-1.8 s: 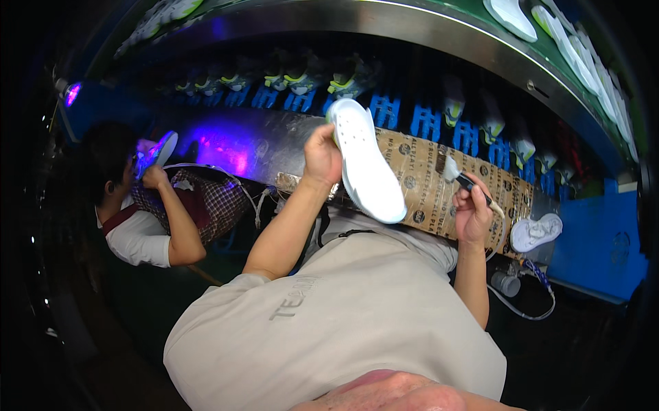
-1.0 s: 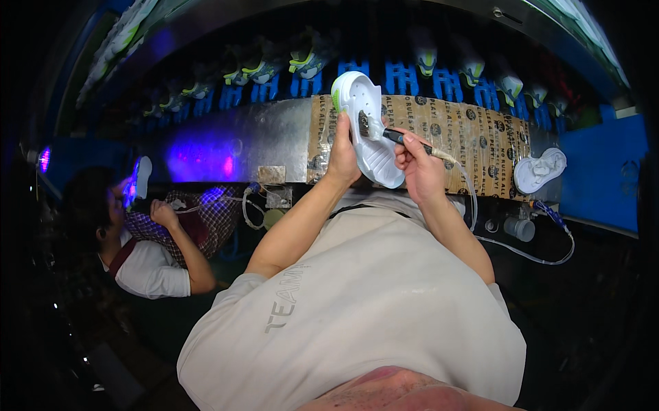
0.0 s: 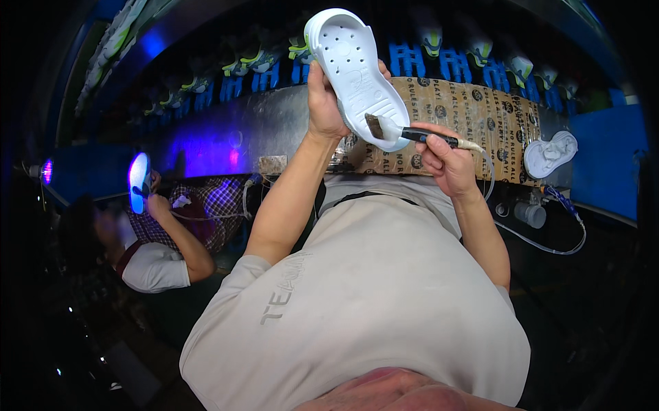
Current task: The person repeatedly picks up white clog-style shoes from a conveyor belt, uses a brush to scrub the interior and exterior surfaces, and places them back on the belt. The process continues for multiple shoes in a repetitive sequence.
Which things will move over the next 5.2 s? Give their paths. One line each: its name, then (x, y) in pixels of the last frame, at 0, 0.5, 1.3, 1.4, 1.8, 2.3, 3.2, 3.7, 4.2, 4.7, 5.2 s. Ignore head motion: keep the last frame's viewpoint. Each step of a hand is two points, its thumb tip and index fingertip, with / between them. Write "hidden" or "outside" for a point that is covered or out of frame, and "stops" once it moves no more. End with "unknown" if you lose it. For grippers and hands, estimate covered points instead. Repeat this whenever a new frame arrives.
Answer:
white shoe sole with green heel: (358, 80) (374, 63) (392, 114) (386, 115) (372, 113) (308, 84) (283, 103) (328, 91) hidden hidden hidden
black-handled brush with hose: (414, 134) (416, 166) (454, 136) (458, 160) (474, 136) (503, 163) (482, 176) (467, 137) (466, 134) (464, 144) (461, 134)
left hand: (308, 60)/(369, 49) (328, 9)/(410, 30) (455, 79)/(420, 82) (450, 81)/(413, 75) (427, 82)/(397, 88) (280, 38)/(324, 18) (256, 66)/(293, 31) (274, 41)/(339, 15) unknown
right hand: (425, 144)/(410, 128) (411, 176)/(394, 156) (458, 167)/(441, 145) (463, 170)/(446, 149) (478, 158)/(465, 138) (523, 185)/(499, 142) (496, 204)/(486, 158) (466, 145)/(468, 127) (467, 141)/(470, 127) (460, 148)/(466, 132) (457, 139)/(460, 125)

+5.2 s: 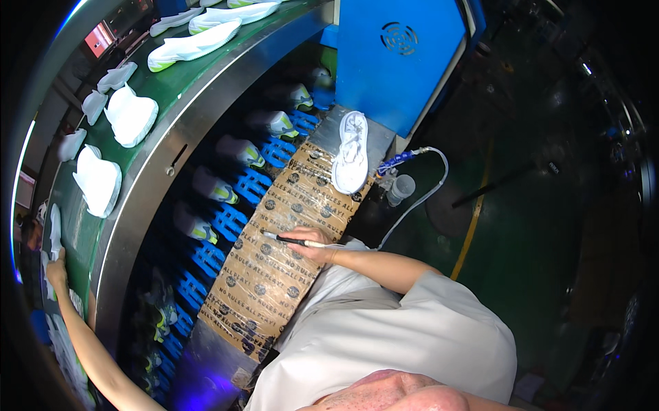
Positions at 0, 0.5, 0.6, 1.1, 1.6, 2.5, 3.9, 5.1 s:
white shoe sole with green heel: (55, 230) (170, 351) (219, 343) (246, 325) (208, 327) (234, 296) (227, 312) (55, 188)
black-handled brush with hose: (289, 240) (293, 229) (285, 236) (232, 314) (236, 331) (255, 333) (265, 245) (286, 240)
left hand: (61, 250)/(53, 260) (134, 356)/(127, 322) (177, 342)/(180, 313) (204, 325)/(215, 298) (169, 337)/(179, 305) (208, 270)/(222, 271) (204, 327)/(210, 302) (84, 353)/(80, 365)
right hand: (291, 246)/(283, 237) (290, 235)/(284, 229) (284, 240)/(278, 234) (238, 319)/(223, 315) (250, 343)/(235, 342) (265, 332)/(249, 339) (269, 253)/(257, 245) (287, 245)/(280, 239)

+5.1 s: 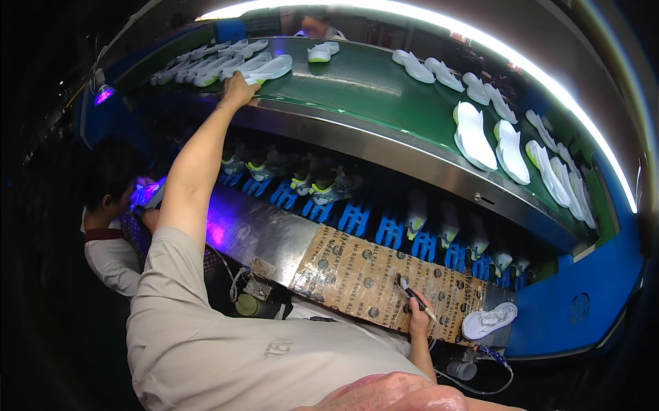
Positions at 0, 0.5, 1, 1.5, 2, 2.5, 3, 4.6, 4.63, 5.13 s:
white shoe sole with green heel: (266, 71) (302, 196) (344, 272) (356, 265) (356, 245) (382, 230) (387, 256) (428, 79) (429, 75) (428, 90)
white shoe sole with green heel: (323, 50) (323, 50) (323, 50) (323, 50) (323, 50) (323, 50) (323, 50) (323, 50) (323, 50) (337, 35)
black-handled brush with hose: (414, 297) (418, 290) (383, 267) (375, 265) (376, 269) (383, 277) (394, 277) (446, 293) (441, 293) (402, 304)
left hand: (259, 87)/(241, 76) (265, 169)/(288, 161) (329, 242)/(355, 251) (341, 238)/(364, 246) (338, 214)/(372, 224) (381, 187)/(402, 212) (433, 231)/(415, 243) (419, 54)/(428, 73) (402, 45)/(407, 59) (339, 52)/(320, 30)
right hand: (411, 299)/(413, 292) (417, 291)/(417, 284) (390, 268)/(385, 263) (384, 265)/(378, 258) (383, 273)/(376, 264) (381, 286)/(377, 273) (392, 291)/(386, 274) (452, 303)/(450, 289) (442, 302)/(442, 289) (398, 305)/(402, 294)

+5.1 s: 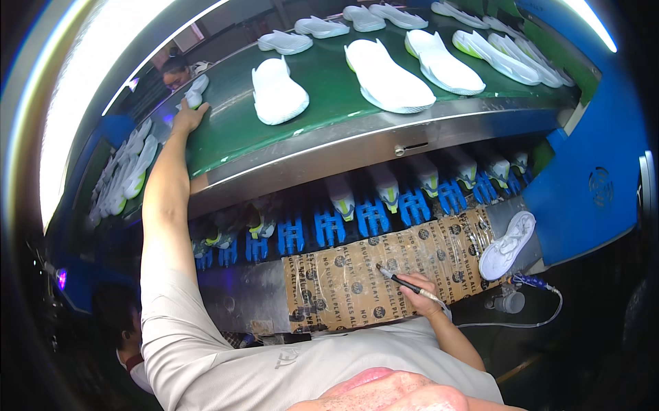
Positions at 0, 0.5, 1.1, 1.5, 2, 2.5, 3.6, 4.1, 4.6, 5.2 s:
white shoe sole with green heel: (196, 90) (186, 127) (321, 312) (312, 296) (280, 271) (318, 258) (311, 282) (305, 279) (323, 268) (310, 277)
black-handled brush with hose: (406, 285) (405, 277) (353, 295) (318, 299) (320, 331) (327, 330) (354, 309) (367, 312) (322, 319) (403, 263)
left hand: (207, 104)/(181, 98) (161, 146)/(160, 143) (288, 289)/(324, 280) (275, 277)/(306, 262) (237, 254)/(278, 243) (296, 231)/(327, 234) (323, 273)/(322, 270) (311, 264)/(315, 264) (297, 247)/(322, 247) (261, 291)/(292, 284)
right hand: (402, 288)/(400, 276) (401, 282)/(399, 271) (354, 297)/(349, 287) (318, 305)/(310, 292) (317, 334)/(305, 325) (326, 338)/(309, 329) (356, 317)/(335, 310) (367, 319)/(353, 308) (323, 323)/(314, 310) (401, 267)/(401, 257)

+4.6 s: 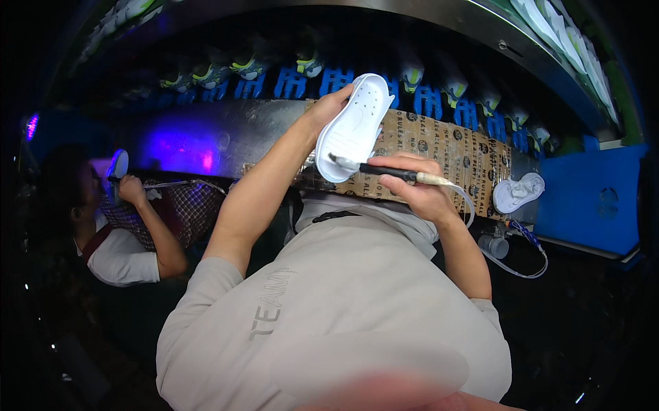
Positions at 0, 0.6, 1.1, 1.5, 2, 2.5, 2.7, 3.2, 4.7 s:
white shoe sole with green heel: (352, 127) (348, 127) outside outside hidden hidden hidden hidden hidden
white shoe sole with green heel: hidden outside outside outside (282, 80) (340, 143) (348, 141) (349, 131) (367, 124)
black-handled brush with hose: (383, 171) (439, 156) (431, 161) (429, 160) (438, 151) (380, 128) (370, 126) (382, 132) (382, 158)
left hand: (355, 86)/(381, 98) (306, 116)/(351, 119) outside outside (224, 59)/(256, 39) (313, 115)/(348, 119) (320, 115)/(350, 121) (320, 103)/(356, 104) (413, 78)/(400, 94)
right hand: (384, 175)/(377, 156) (438, 158)/(438, 149) (429, 164)/(431, 155) (426, 163)/(428, 154) (438, 150)/(435, 142) (386, 128)/(379, 123) (380, 123)/(369, 118) (389, 136)/(379, 126) (378, 174)/(367, 153)

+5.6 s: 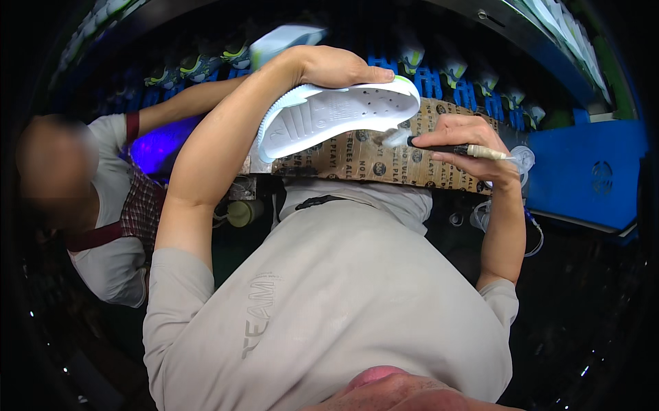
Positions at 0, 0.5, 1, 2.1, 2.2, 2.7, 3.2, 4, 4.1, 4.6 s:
white shoe sole with green heel: (338, 115) (334, 117) (361, 63) outside outside hidden hidden hidden hidden hidden
white shoe sole with green heel: outside outside outside (158, 0) (224, 43) (315, 135) (320, 119) (306, 71) (312, 72) (330, 102)
black-handled brush with hose: (435, 145) (441, 127) (450, 134) (422, 127) (433, 129) (359, 116) (350, 112) (351, 129) (356, 147) (335, 157)
left hand: (399, 81)/(373, 85) (373, 69)/(369, 56) outside/(402, 13) (114, 49)/(131, 29) (161, 62)/(182, 39) (276, 100)/(318, 96) (285, 85)/(325, 82) (264, 18)/(332, 26) (280, 6)/(344, 24) (384, 46)/(368, 68)
right hand: (433, 159)/(420, 139) (439, 138)/(434, 116) (446, 151)/(447, 125) (427, 134)/(424, 121) (436, 131)/(429, 118) (368, 114)/(358, 110) (356, 113)/(345, 104) (354, 140)/(343, 125) (357, 148)/(345, 132) (335, 162)/(317, 145)

